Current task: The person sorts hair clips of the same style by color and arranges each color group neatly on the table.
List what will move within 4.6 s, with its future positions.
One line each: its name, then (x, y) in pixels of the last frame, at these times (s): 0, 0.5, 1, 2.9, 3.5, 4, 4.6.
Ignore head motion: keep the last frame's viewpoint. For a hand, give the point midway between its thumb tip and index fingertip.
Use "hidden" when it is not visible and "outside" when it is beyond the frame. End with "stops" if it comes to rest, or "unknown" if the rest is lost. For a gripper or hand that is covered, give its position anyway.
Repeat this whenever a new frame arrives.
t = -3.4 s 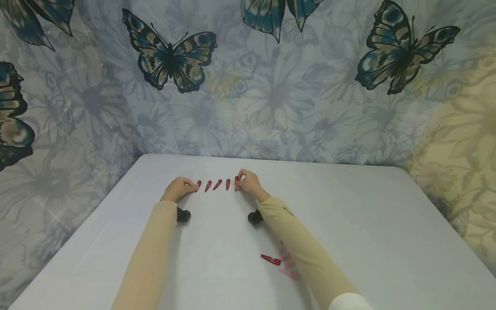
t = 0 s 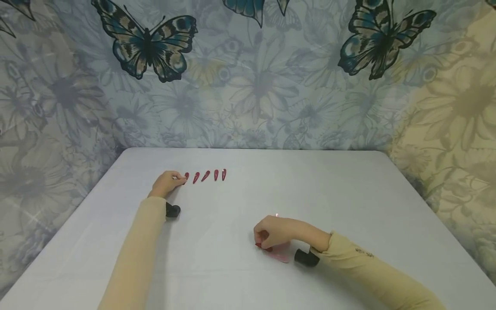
red hair clip: (263, 247) (262, 237) (258, 210) (232, 173) stops
left hand: (189, 184) (189, 184) (189, 184) (189, 180) (189, 179) (209, 166) (281, 214)
right hand: (270, 247) (269, 241) (266, 217) (242, 175) (254, 178) (295, 209) (290, 225)

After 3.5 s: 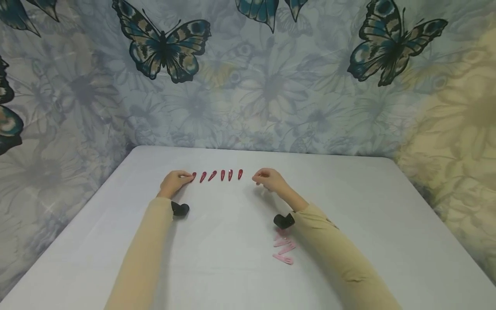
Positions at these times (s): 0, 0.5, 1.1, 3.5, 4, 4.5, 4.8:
pink hair clip: (277, 223) (277, 223) (280, 225) (199, 203) (195, 201) (191, 199) (188, 198)
left hand: (197, 178) (217, 166) (287, 216) (205, 201) unknown
right hand: (261, 179) (301, 211) (296, 227) (299, 220) stops

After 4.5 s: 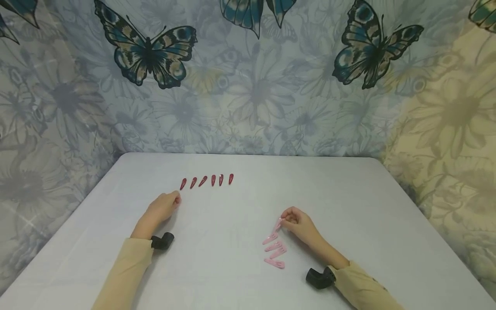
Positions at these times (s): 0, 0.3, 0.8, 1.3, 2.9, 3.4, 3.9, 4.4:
pink hair clip: (278, 225) (278, 226) (277, 225) (277, 225) (223, 197) (202, 199) (189, 201) (188, 202)
right hand: (289, 222) (289, 222) (288, 222) (288, 221) (229, 196) (208, 197) (196, 200) (196, 201)

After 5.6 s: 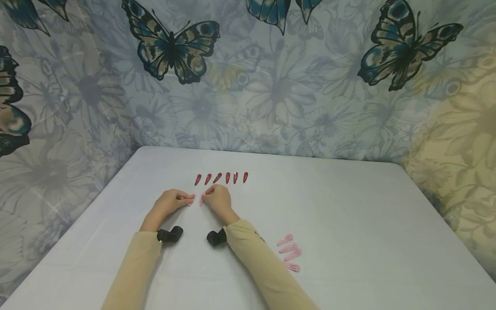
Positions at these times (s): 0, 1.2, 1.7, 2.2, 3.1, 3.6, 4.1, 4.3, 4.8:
pink hair clip: (285, 240) (285, 240) (284, 241) (285, 241) (286, 224) (286, 227) (283, 213) (274, 203) (249, 198)
right hand: (211, 197) (283, 210) (297, 239) (297, 239) (291, 219) (293, 224) (289, 210) (281, 201) (253, 198)

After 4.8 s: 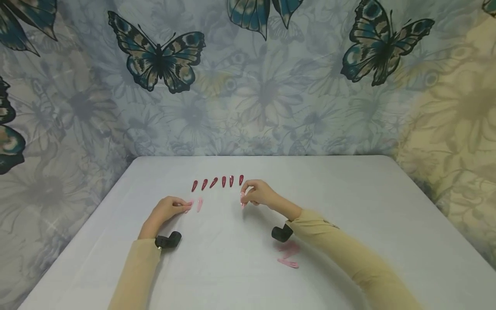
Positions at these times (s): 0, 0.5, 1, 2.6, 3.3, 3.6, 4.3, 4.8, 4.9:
pink hair clip: (243, 199) (222, 199) (212, 203) stops
right hand: (247, 199) (227, 199) (221, 201) (216, 200) (221, 195) (236, 187) (270, 191) unknown

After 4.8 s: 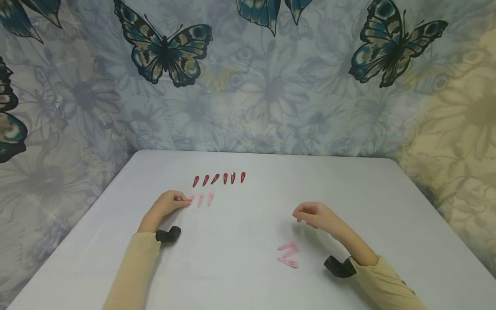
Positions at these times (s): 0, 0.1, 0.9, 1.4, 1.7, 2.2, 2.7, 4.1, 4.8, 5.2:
pink hair clip: (287, 246) (287, 246) (288, 242) (293, 229) (291, 229) (289, 230) (274, 214) (227, 198) (222, 197) (222, 197)

